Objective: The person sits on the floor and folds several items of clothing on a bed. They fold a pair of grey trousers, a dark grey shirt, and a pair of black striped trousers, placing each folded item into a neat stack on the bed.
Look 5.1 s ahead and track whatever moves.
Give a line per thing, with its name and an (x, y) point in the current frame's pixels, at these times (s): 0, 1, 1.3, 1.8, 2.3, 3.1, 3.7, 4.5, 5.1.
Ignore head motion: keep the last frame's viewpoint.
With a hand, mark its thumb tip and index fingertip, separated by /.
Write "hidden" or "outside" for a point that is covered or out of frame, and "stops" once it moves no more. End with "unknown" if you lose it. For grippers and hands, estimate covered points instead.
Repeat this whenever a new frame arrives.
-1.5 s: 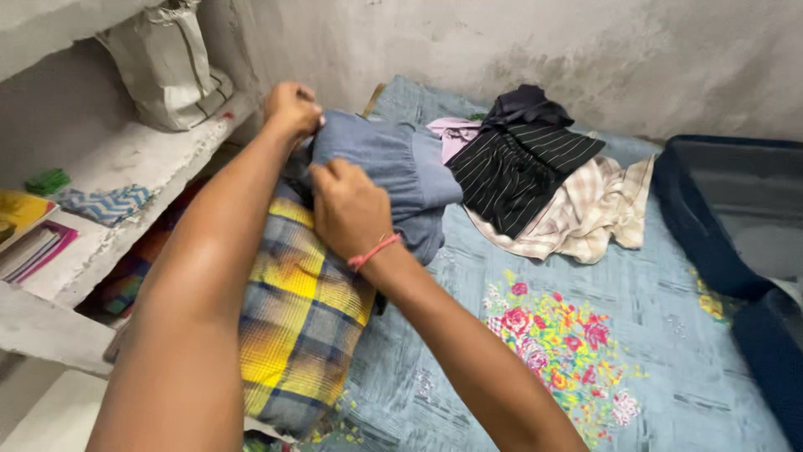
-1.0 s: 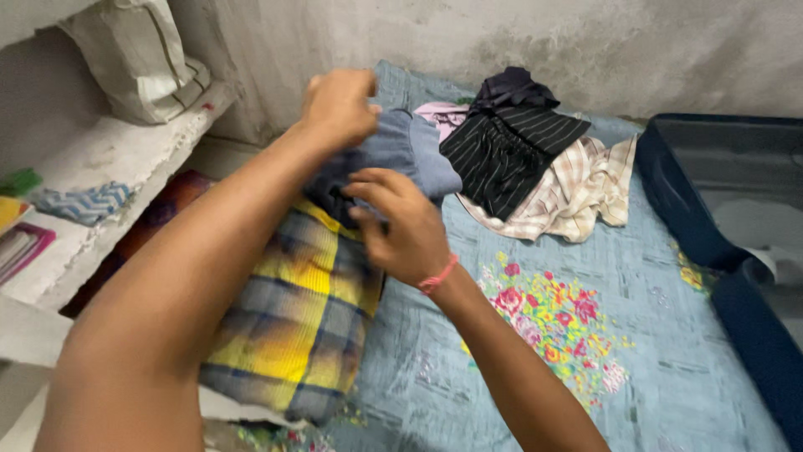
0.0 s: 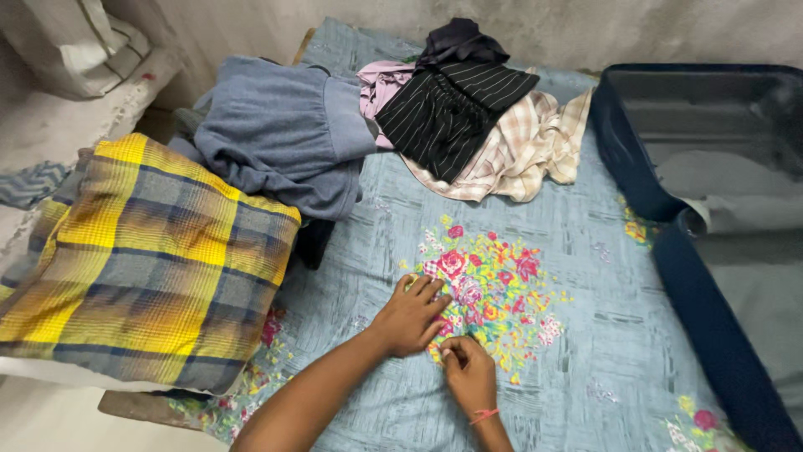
black pinstriped trousers: (449, 113) (449, 113) (449, 113) (451, 114) (509, 286) (495, 383) (455, 359) (512, 362) (562, 438)
left hand: (442, 326)/(448, 296) (439, 322)/(447, 299) (437, 319)/(444, 297) (432, 313)/(442, 290) (447, 333)/(454, 321) (443, 403)/(421, 363) (326, 370)/(339, 350) (329, 326)/(318, 319) (432, 410)/(434, 375)
right hand: (447, 351)/(443, 349) (448, 344)/(447, 342) (471, 245)/(469, 246) (453, 177)/(458, 174) (525, 399)/(529, 387) outside (494, 354)/(507, 342) (684, 407)/(728, 406) (488, 386)/(489, 376)

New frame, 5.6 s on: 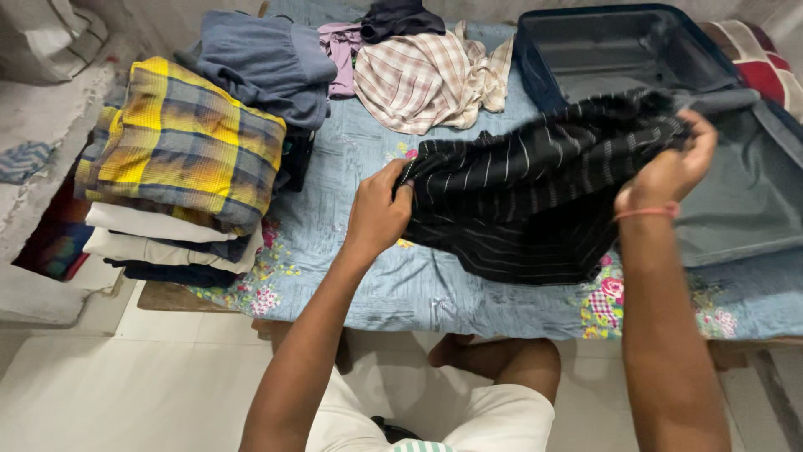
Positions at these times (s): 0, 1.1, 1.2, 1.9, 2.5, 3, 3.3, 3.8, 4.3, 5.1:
black pinstriped trousers: (533, 188) (441, 228) (442, 229) (439, 228) (449, 248) (448, 243) (444, 248) (434, 237) (438, 238) (473, 252)
left hand: (404, 184)/(409, 164) (328, 264)/(302, 230) (330, 259)/(301, 226) (319, 263)/(304, 232) (356, 209)/(350, 191) (355, 202)/(345, 200) (353, 195)/(357, 198) (330, 193)/(324, 184) (432, 331)/(430, 314) (454, 341)/(463, 328)
right hand: (658, 133)/(674, 114) (444, 285)/(453, 259) (443, 280)/(454, 258) (505, 283)/(494, 268) (536, 270)/(547, 254) (606, 162)/(631, 131) (492, 248)/(489, 222) (533, 259)/(539, 247) (561, 235)/(580, 223) (667, 255)/(649, 233)

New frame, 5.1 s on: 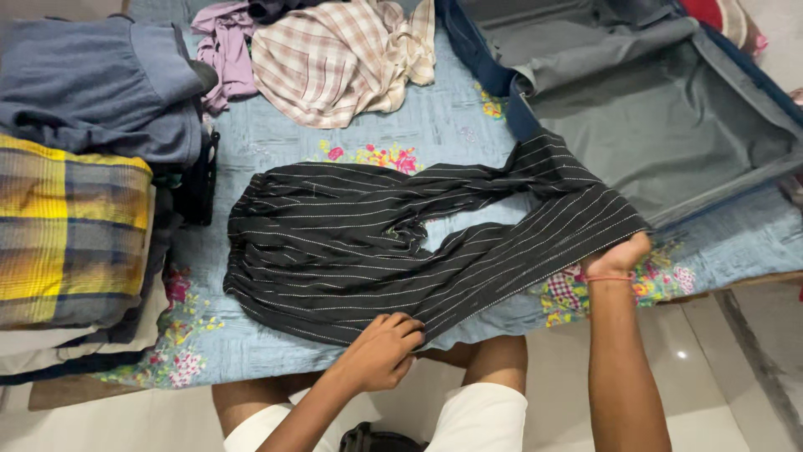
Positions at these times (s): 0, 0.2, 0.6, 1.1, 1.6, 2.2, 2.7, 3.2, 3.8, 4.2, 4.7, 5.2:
black pinstriped trousers: (420, 251) (425, 256) (428, 257) (408, 244) (414, 228) (399, 232) (432, 232) (431, 236) (429, 221) (435, 244) (437, 259) (445, 270)
left hand: (410, 360)/(419, 342) (412, 359)/(430, 333) (395, 365)/(411, 357) (250, 193)/(235, 178) (239, 165)/(230, 160) (250, 264)/(229, 259) (259, 270)/(230, 252) (285, 174)/(290, 157) (265, 140)/(259, 142) (264, 295)/(280, 267) (248, 313)/(255, 290) (243, 322)/(232, 292)
right hand: (630, 222)/(610, 199) (676, 216)/(668, 194) (694, 245)/(702, 239) (420, 159)/(418, 155) (358, 123)/(359, 119) (336, 300)/(336, 275) (392, 267)/(387, 259) (539, 139)/(544, 114) (558, 118)/(578, 112) (631, 199)/(615, 183) (644, 266)/(652, 220) (658, 216)/(679, 220)

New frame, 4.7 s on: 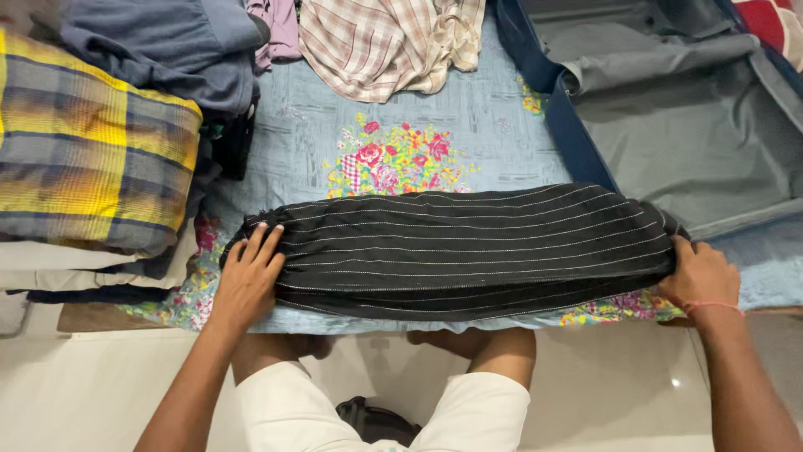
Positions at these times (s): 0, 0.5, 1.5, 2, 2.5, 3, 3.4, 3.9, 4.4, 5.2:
black pinstriped trousers: (458, 251) (464, 262) (455, 261) (422, 263) (409, 249) (407, 258) (422, 257) (432, 252) (431, 257) (452, 261)
left hand: (267, 279)/(277, 258) (263, 287)/(256, 256) (295, 350)/(276, 303) (277, 303)/(271, 296) (243, 256)/(206, 242) (252, 292)/(228, 269) (260, 267)/(223, 242) (258, 214)/(261, 205) (250, 240)/(242, 230) (256, 256)/(225, 238)
right hand: (664, 284)/(677, 239) (683, 236)/(703, 243) (636, 272)/(647, 252) (285, 331)/(265, 291) (306, 218)/(309, 207) (262, 269)/(246, 244) (288, 223)/(287, 209) (267, 262)/(254, 244) (249, 295)/(239, 279) (472, 292)/(468, 289)

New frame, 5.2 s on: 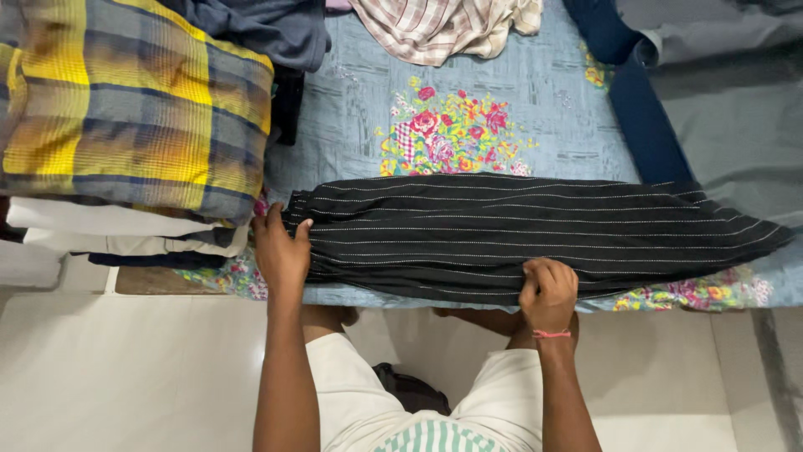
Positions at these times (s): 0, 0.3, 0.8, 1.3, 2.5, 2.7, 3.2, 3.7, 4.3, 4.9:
black pinstriped trousers: (514, 239) (514, 238) (510, 236) (557, 238) (523, 238) (486, 231) (507, 238) (544, 240) (533, 236) (517, 240)
left hand: (309, 222)/(277, 203) (313, 223)/(276, 205) (303, 230)/(267, 218) (416, 210)/(391, 170) (351, 259)/(325, 245) (325, 259)/(307, 245) (382, 261)/(356, 227) (521, 307)/(522, 271) (467, 272)/(448, 233) (539, 273)/(524, 232)
right hand: (530, 271)/(527, 267) (506, 282)/(506, 277) (511, 293)/(507, 289) (501, 280)/(497, 273) (357, 177)/(357, 159) (328, 176)/(320, 159) (404, 164)/(371, 113) (527, 199)/(506, 180) (435, 213)/(429, 177) (639, 262)/(642, 271)

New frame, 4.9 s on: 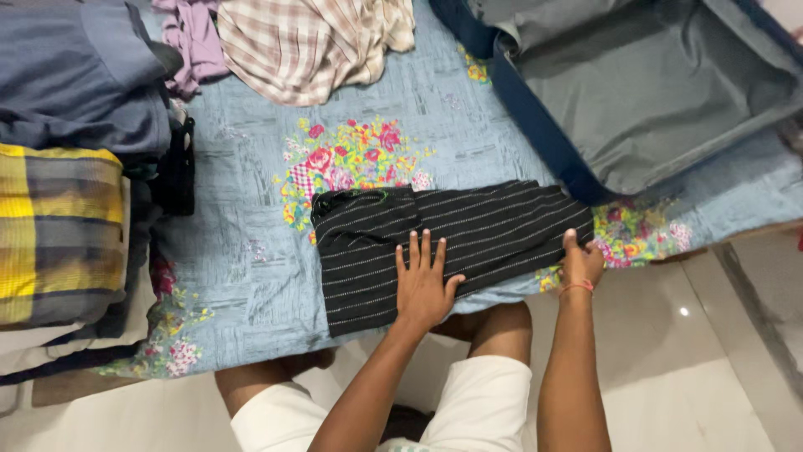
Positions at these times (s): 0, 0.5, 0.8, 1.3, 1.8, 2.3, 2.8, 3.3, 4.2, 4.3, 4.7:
black pinstriped trousers: (445, 245) (446, 244) (447, 245) (410, 251) (411, 255) (410, 250) (372, 254) (359, 261) (370, 261) (364, 259) (252, 249)
left hand: (463, 274)/(440, 238) (461, 275)/(442, 239) (462, 276)/(442, 238) (444, 249)/(408, 210) (420, 248)/(410, 219) (510, 299)/(473, 248) (388, 269)/(369, 257) (352, 298)/(337, 289) (358, 308)/(331, 268) (354, 297)/(324, 269) (243, 296)/(220, 274)
right hand: (567, 234)/(575, 242) (552, 221)/(562, 212) (564, 218)/(590, 211) (468, 278)/(447, 253) (497, 242)/(501, 231) (475, 213)/(484, 209) (364, 219)/(379, 211) (341, 246)/(336, 225) (394, 246)/(403, 230) (383, 247)/(382, 235) (276, 244)/(261, 219)

